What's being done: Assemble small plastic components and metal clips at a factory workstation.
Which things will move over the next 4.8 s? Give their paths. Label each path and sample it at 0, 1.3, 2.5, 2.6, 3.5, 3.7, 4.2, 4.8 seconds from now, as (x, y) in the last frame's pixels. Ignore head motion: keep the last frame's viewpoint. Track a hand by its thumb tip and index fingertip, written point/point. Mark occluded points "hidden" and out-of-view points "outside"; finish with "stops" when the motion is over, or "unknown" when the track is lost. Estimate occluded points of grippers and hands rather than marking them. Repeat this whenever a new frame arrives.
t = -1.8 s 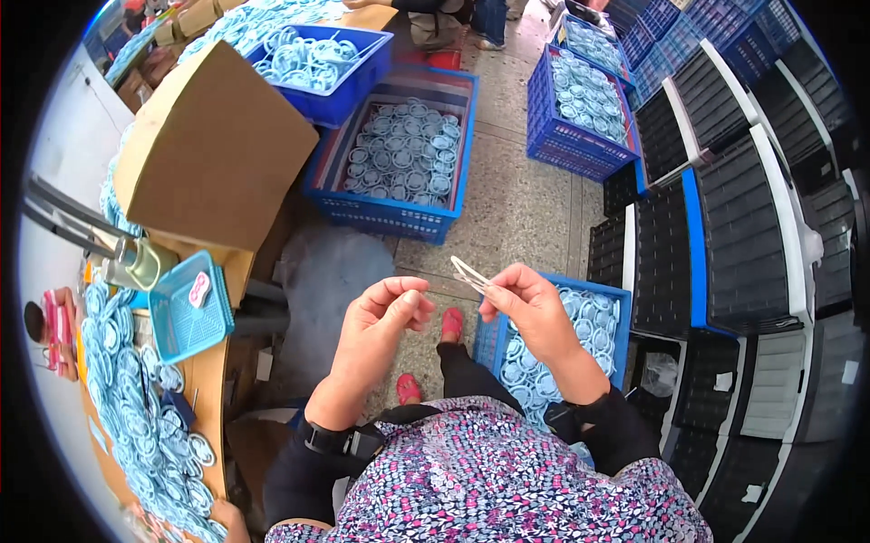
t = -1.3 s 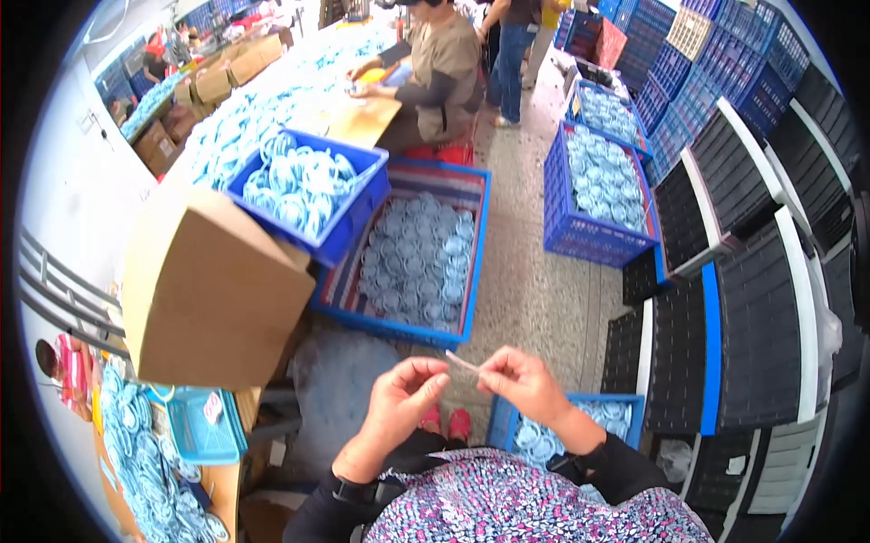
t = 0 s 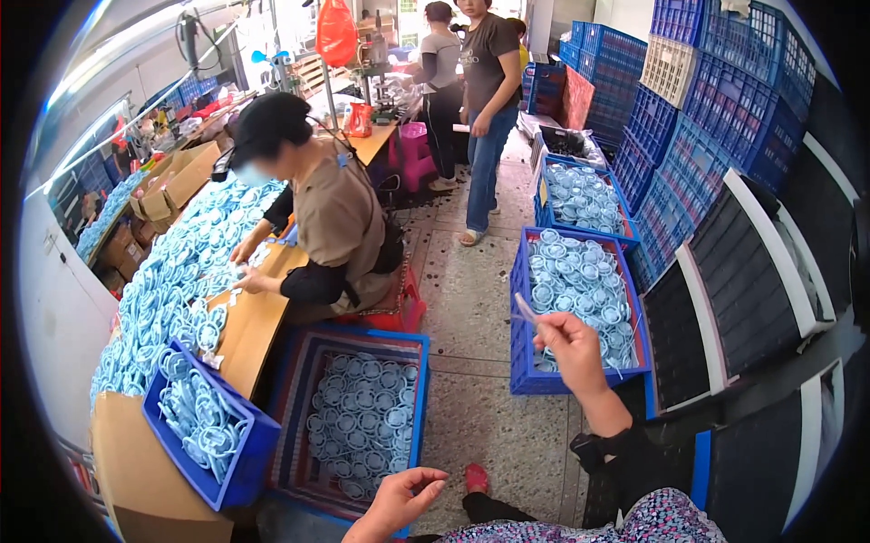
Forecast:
metal hair clip: (527, 311) (541, 139) hidden hidden hidden hidden hidden hidden
left hand: (442, 486)/(442, 478) (439, 310)/(438, 310) (447, 328)/(445, 328) (442, 346)/(438, 345) (447, 353)/(441, 353) (443, 351)/(438, 352) (438, 353)/(432, 353) (440, 360)/(434, 360)
right hand: (544, 326)/(536, 324) (543, 137)/(543, 136) (513, 160)/(483, 163) (489, 192)/(468, 200) (466, 279)/(460, 275) (461, 282)/(456, 277) (453, 288)/(452, 284) (454, 297)/(452, 293)

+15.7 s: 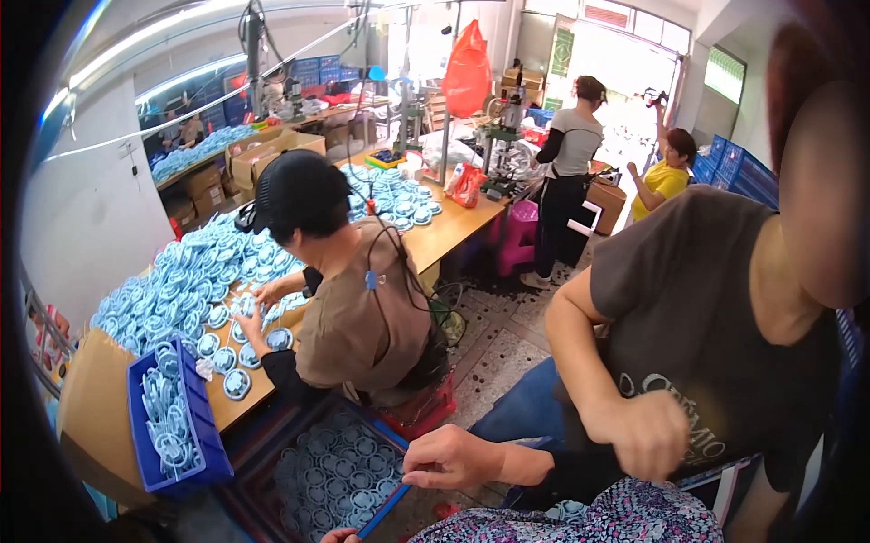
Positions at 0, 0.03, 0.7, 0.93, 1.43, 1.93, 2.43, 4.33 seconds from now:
left hand: (355, 539)/(354, 532) (355, 538)/(354, 531) outside/(356, 542) outside outside outside outside outside
right hand: (412, 483)/(417, 476) (414, 481)/(419, 474) (401, 533)/(412, 527) outside outside outside outside outside

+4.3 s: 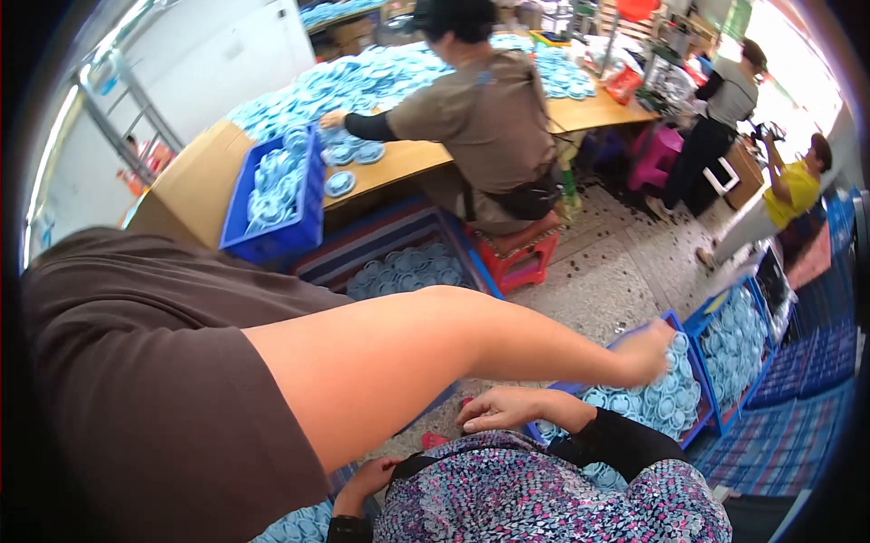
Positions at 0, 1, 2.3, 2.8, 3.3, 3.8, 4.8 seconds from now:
left hand: (405, 465)/(412, 464) (362, 483)/(377, 479) outside outside/(317, 541) (254, 503)/(259, 502) (199, 444)/(206, 447) (136, 440)/(138, 436)
right hand: (468, 429)/(461, 425) (453, 409)/(466, 407) (422, 395)/(439, 404) (335, 405)/(354, 412) (213, 422)/(226, 419) (172, 405)/(187, 403) (128, 425)/(133, 422)

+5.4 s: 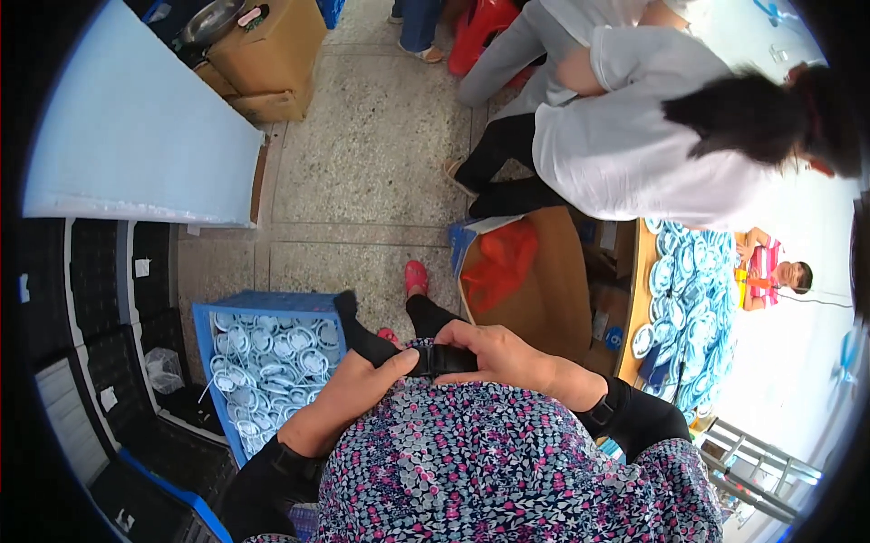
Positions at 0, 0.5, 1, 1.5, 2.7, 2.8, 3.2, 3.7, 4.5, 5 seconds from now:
left hand: (414, 358)/(412, 368) (378, 218)/(385, 237) (309, 78)/(318, 102) (322, 36)/(322, 64) outside outside outside outside outside outside
right hand: (443, 383)/(445, 347) (471, 281)/(463, 260) (367, 120)/(372, 113) (335, 38)/(342, 44) outside outside outside outside outside outside

